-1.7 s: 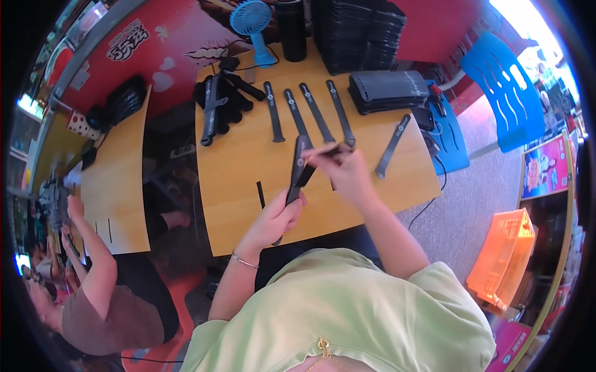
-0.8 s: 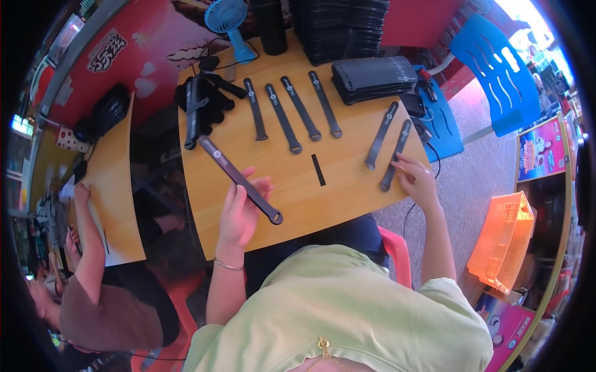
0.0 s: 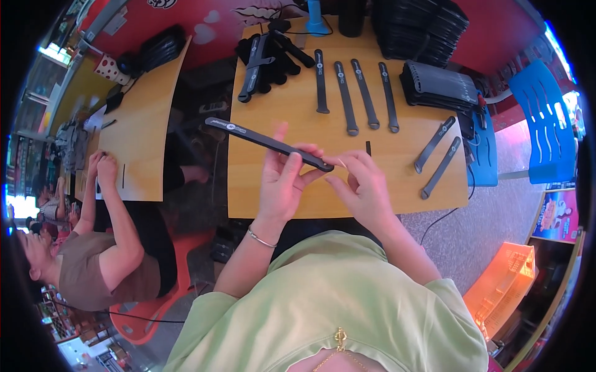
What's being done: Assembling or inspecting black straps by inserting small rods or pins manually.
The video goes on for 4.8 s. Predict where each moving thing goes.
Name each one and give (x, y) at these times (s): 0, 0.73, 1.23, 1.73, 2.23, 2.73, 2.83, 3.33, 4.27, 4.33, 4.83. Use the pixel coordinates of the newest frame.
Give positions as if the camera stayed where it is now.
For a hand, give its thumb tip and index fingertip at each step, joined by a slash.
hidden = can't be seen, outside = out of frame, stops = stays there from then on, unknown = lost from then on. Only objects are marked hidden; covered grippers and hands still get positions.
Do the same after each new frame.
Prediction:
stack of black straps: (270, 142) (247, 164) (249, 175) (269, 199) (251, 173) (257, 177) (259, 178) (261, 182) (237, 166) (236, 159) (257, 118)
thin wooden pick: (341, 163) (325, 166) (322, 165) (319, 164) (307, 157) (308, 153) (308, 153) hidden hidden hidden hidden
left hand: (298, 152)/(289, 123) (305, 159)/(287, 129) (308, 164)/(291, 135) (311, 168)/(300, 145) (294, 152)/(285, 130) (295, 148)/(289, 131) (297, 149)/(290, 132) (296, 151)/(288, 137) (288, 150)/(290, 139) (288, 151)/(290, 140) (310, 154)/(295, 149)
right hand: (332, 178)/(332, 154) (334, 172)/(330, 151) (334, 170)/(331, 154) (327, 166)/(326, 147) (315, 161)/(315, 138) (313, 155)/(318, 151) (314, 154)/(315, 154) (312, 150)/(309, 149) (320, 152)/(305, 142) (319, 155)/(304, 146) (313, 159)/(306, 151)

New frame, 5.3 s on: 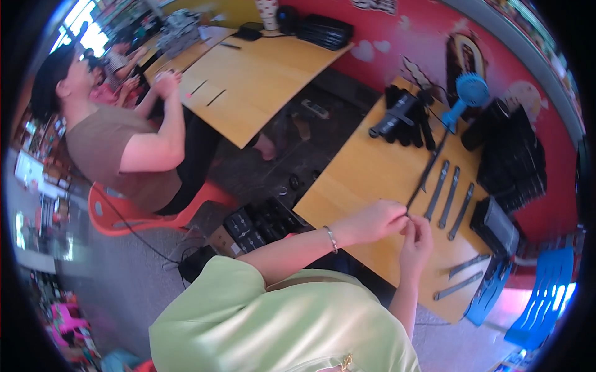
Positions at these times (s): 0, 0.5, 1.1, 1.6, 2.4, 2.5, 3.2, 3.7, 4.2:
stack of black straps: (426, 172) (432, 185) (446, 183) (443, 184) (420, 197) (423, 194) (374, 200) (294, 143) (297, 151)
black strap with white logo: hidden hidden hidden hidden hidden hidden (443, 176) (415, 132) (366, 181)
left hand: (407, 220)/(398, 220) (413, 221)/(402, 231) (427, 229)/(420, 235) (410, 234)/(399, 235) (397, 224)/(404, 228) (395, 217)/(404, 220) (346, 211)/(347, 220) (282, 163)/(301, 174) (286, 171)/(304, 182)
right hand: (413, 222)/(412, 217) (423, 241)/(434, 225) (427, 234)/(433, 226) (441, 224)/(441, 223) (394, 236)/(401, 223) (390, 230)/(397, 216) (470, 164)/(468, 167) (422, 156)/(425, 149) (347, 200)/(353, 190)

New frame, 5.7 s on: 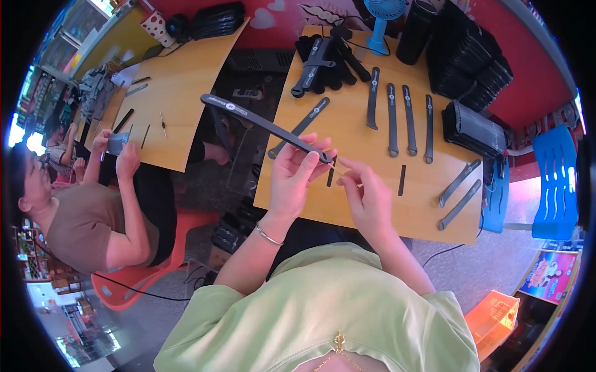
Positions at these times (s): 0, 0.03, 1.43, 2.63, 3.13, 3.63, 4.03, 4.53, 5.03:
stack of black straps: (267, 125) (267, 125) (259, 163) (280, 180) (273, 172) (263, 151) (302, 98) (297, 109) (313, 134)
thin wooden pick: (334, 168) (336, 168) (326, 159) (325, 156) hidden hidden hidden hidden (360, 164)
left hand: (316, 150)/(318, 133) (317, 151)/(318, 134) (316, 152)/(314, 136) (319, 152)/(312, 139) (320, 154)/(315, 140) (319, 154)/(319, 136) (336, 155)/(329, 157) (331, 161)/(327, 164) (325, 192)/(322, 198)
right hand: (350, 178)/(348, 160) (349, 178)/(347, 160) (333, 165)/(328, 160) (335, 155)/(329, 155) (344, 155)/(340, 138) (336, 158)/(329, 147) (338, 156)/(333, 152) (338, 161)/(335, 159) (371, 160)/(366, 146)

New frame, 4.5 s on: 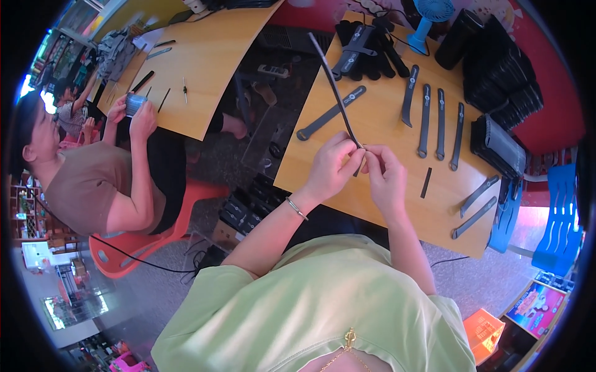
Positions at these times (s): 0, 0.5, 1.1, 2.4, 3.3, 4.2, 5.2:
stack of black straps: (335, 91) (350, 119) (375, 132) (281, 104) (129, 152) (160, 103) (370, 71)
black strap with white logo: hidden (370, 156) (379, 167) (493, 62) (350, 128) (349, 128) (349, 135)
thin wooden pick: hidden (392, 159) hidden (465, 134) hidden hidden (384, 110)
left hand: (364, 150)/(358, 153) (354, 182)/(349, 188) (364, 184)/(362, 189) (270, 151)/(278, 157) (179, 208)/(216, 256) (183, 136)/(220, 207) (363, 97)/(368, 100)
right hand: (370, 151)/(366, 149) (404, 156)/(401, 141) (380, 172)/(375, 154) (495, 81)/(489, 86) (339, 148)/(343, 133) (347, 146)/(350, 131) (379, 117)/(382, 107)

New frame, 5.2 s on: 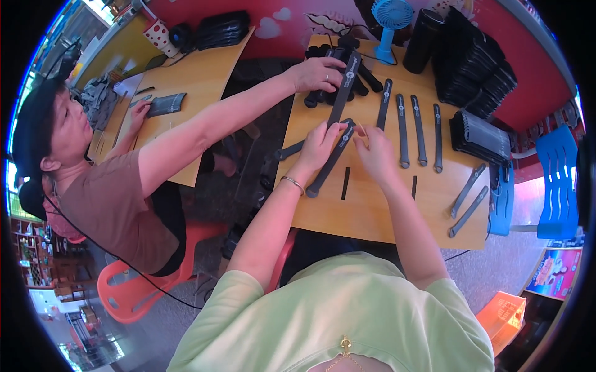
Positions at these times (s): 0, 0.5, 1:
right hand: (358, 139)/(360, 128) (354, 131)/(359, 120) (357, 124)/(362, 123)

